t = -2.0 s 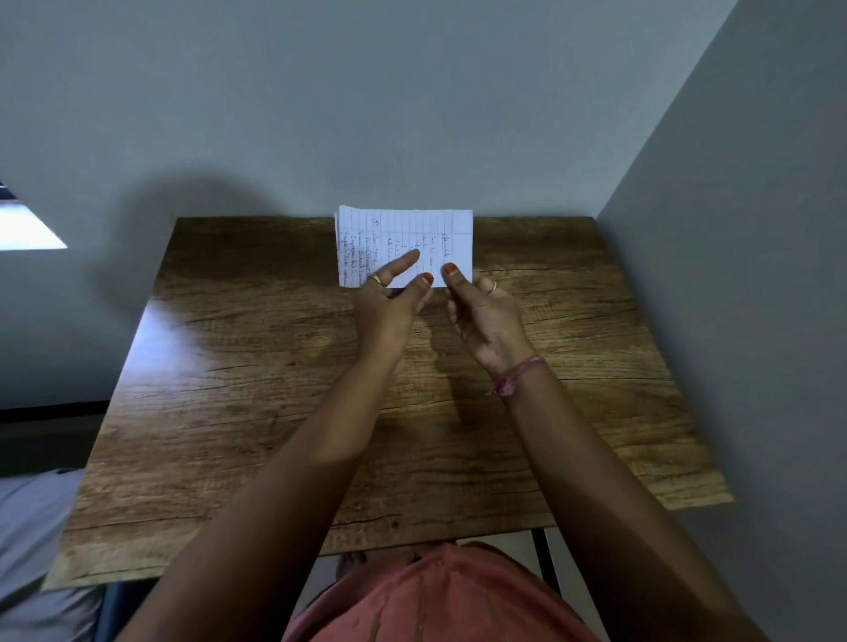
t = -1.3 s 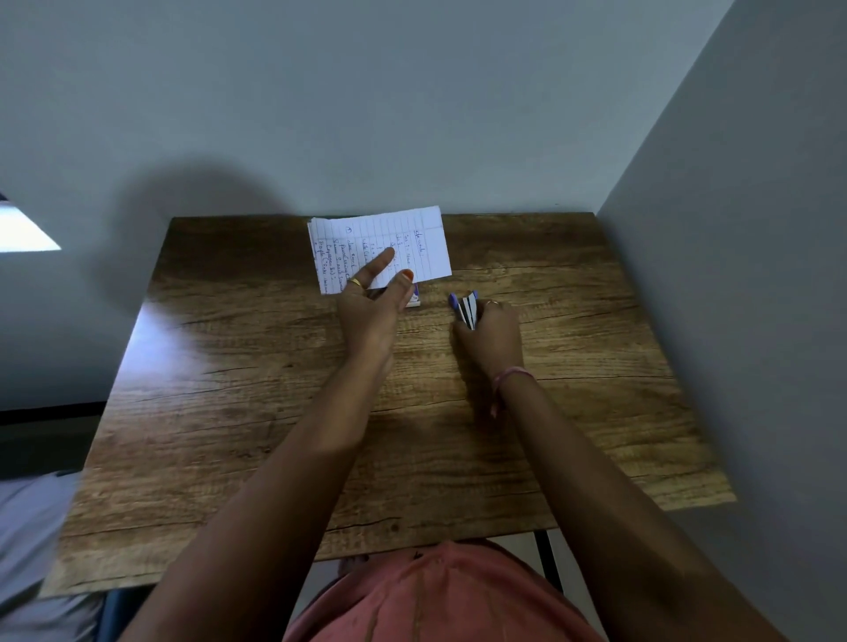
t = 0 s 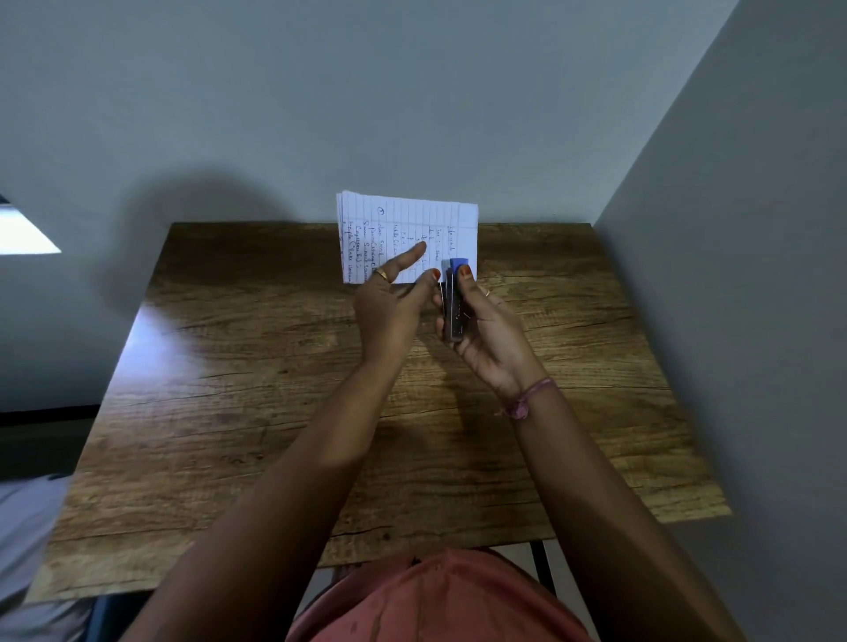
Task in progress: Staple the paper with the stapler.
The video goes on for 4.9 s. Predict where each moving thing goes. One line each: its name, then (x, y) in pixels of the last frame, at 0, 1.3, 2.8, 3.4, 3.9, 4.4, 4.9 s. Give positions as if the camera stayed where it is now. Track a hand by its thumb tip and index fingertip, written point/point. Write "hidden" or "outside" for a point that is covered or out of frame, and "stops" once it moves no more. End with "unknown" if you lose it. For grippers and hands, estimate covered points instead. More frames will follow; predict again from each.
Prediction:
folded lined paper with handwriting: (408, 240) (398, 235) (438, 213) (430, 215) (444, 213) (431, 211) (438, 210)
blue and silver stapler: (453, 300) (441, 306) (466, 313) (452, 314) (458, 312) (496, 329) (490, 350)
left hand: (433, 273)/(421, 243) (413, 266)/(418, 243) (427, 274)/(424, 254) (471, 288)/(462, 273) (431, 279)/(444, 265) (416, 276)/(426, 259) (414, 277)/(420, 250)
right hand: (458, 277)/(442, 279) (446, 283)/(431, 283) (467, 285)/(447, 283) (448, 291)/(435, 288) (454, 286)/(449, 294) (482, 327)/(481, 319) (481, 318)/(492, 307)

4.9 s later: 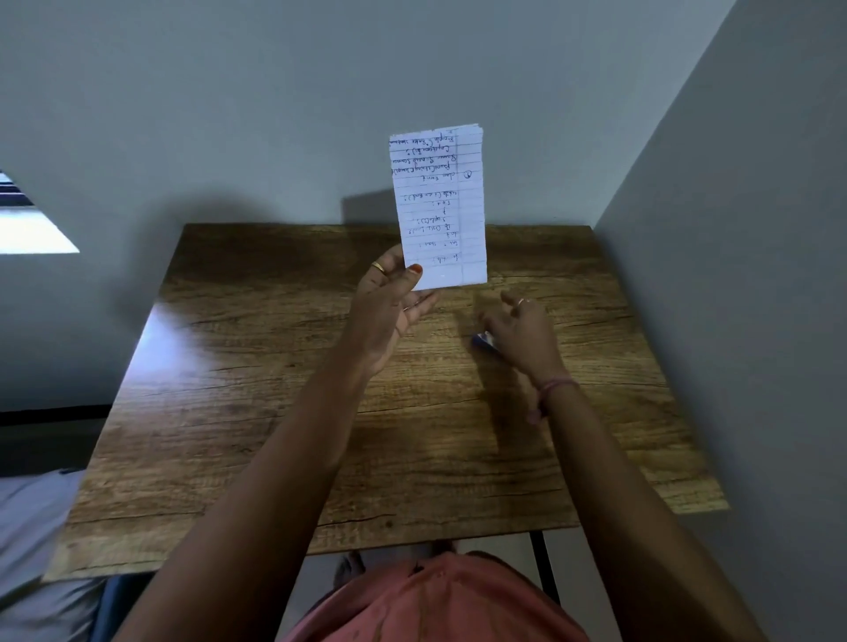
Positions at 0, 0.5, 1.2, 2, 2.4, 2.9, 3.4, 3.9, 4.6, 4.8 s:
folded lined paper with handwriting: (441, 206) (453, 211) (472, 244) (476, 252) (473, 257) (471, 257) (471, 251) (445, 239) (443, 229) (431, 226)
left hand: (418, 271)/(424, 245) (422, 238)/(431, 233) (423, 219)/(434, 206) (444, 211)/(444, 216) (449, 214)/(447, 217) (457, 203)/(450, 204) (468, 208)/(461, 204) (430, 203)/(426, 199) (440, 251)/(437, 221) (429, 248)/(424, 221)
right hand: (482, 314)/(493, 303) (488, 234)/(480, 220) (494, 241)/(487, 228) (520, 237)/(497, 248) (509, 222)/(486, 222) (468, 228)/(466, 226) (472, 220)/(471, 222) (478, 244)/(476, 241) (462, 251)/(461, 253) (491, 253)/(482, 260)

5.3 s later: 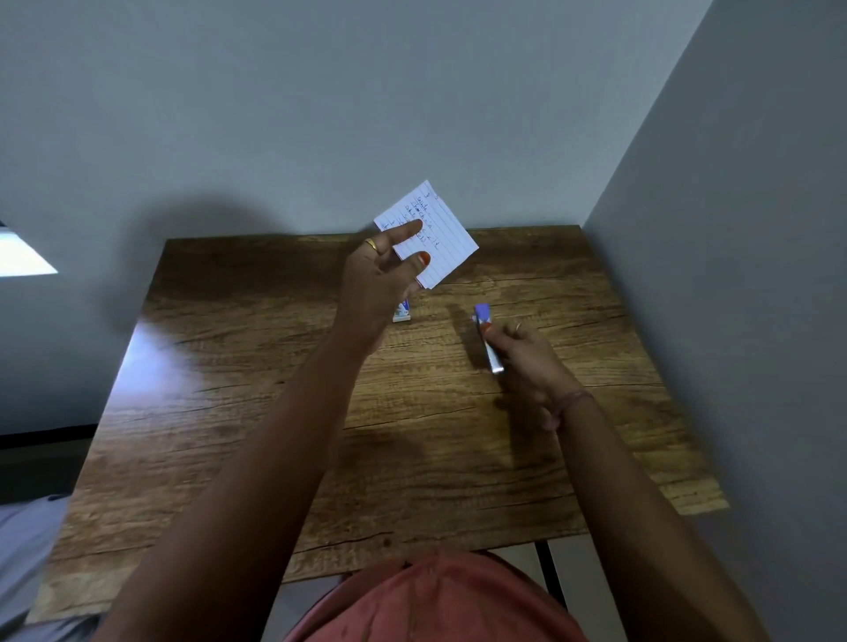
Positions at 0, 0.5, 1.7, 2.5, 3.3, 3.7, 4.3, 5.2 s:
folded lined paper with handwriting: (426, 234) (437, 232) (469, 232) (465, 226) (463, 224) (468, 222) (461, 223) (460, 234)
blue and silver stapler: (488, 339) (480, 302) (477, 300) (474, 299) (497, 287) (496, 285) (493, 284) (491, 292)
left hand: (426, 259)/(421, 227) (439, 255)/(433, 224) (497, 284)/(482, 257) (459, 237)/(472, 240) (447, 226)/(456, 228) (464, 231)/(471, 232) (504, 265)/(486, 241) (434, 258)/(430, 251)
right hand: (481, 327)/(473, 331) (491, 273)/(458, 281) (474, 273)/(453, 272) (464, 262)/(452, 269) (503, 249)/(477, 257) (500, 251)/(480, 253) (486, 260)/(476, 254) (482, 260)/(472, 261)

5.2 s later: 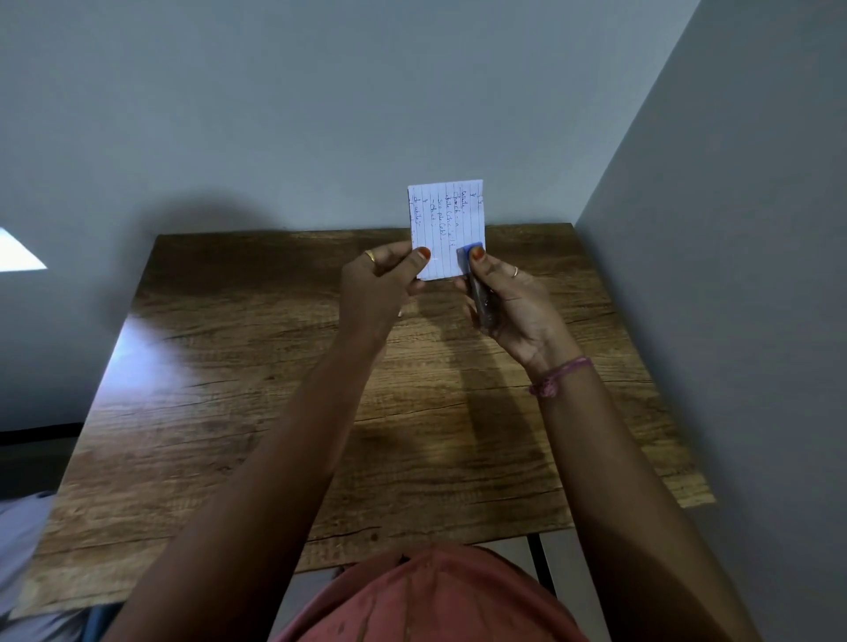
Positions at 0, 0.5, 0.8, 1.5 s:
folded lined paper with handwriting: (447, 229) (402, 238) (357, 252) (329, 271)
blue and silver stapler: (478, 287) (475, 310) (455, 300) (439, 303)
left hand: (422, 253)/(418, 246) (382, 262)/(372, 256) (341, 273)/(329, 269) (310, 289)/(300, 287)
right hand: (469, 255)/(460, 257) (462, 326)/(473, 301) (447, 311)/(464, 296) (421, 316)/(455, 298)

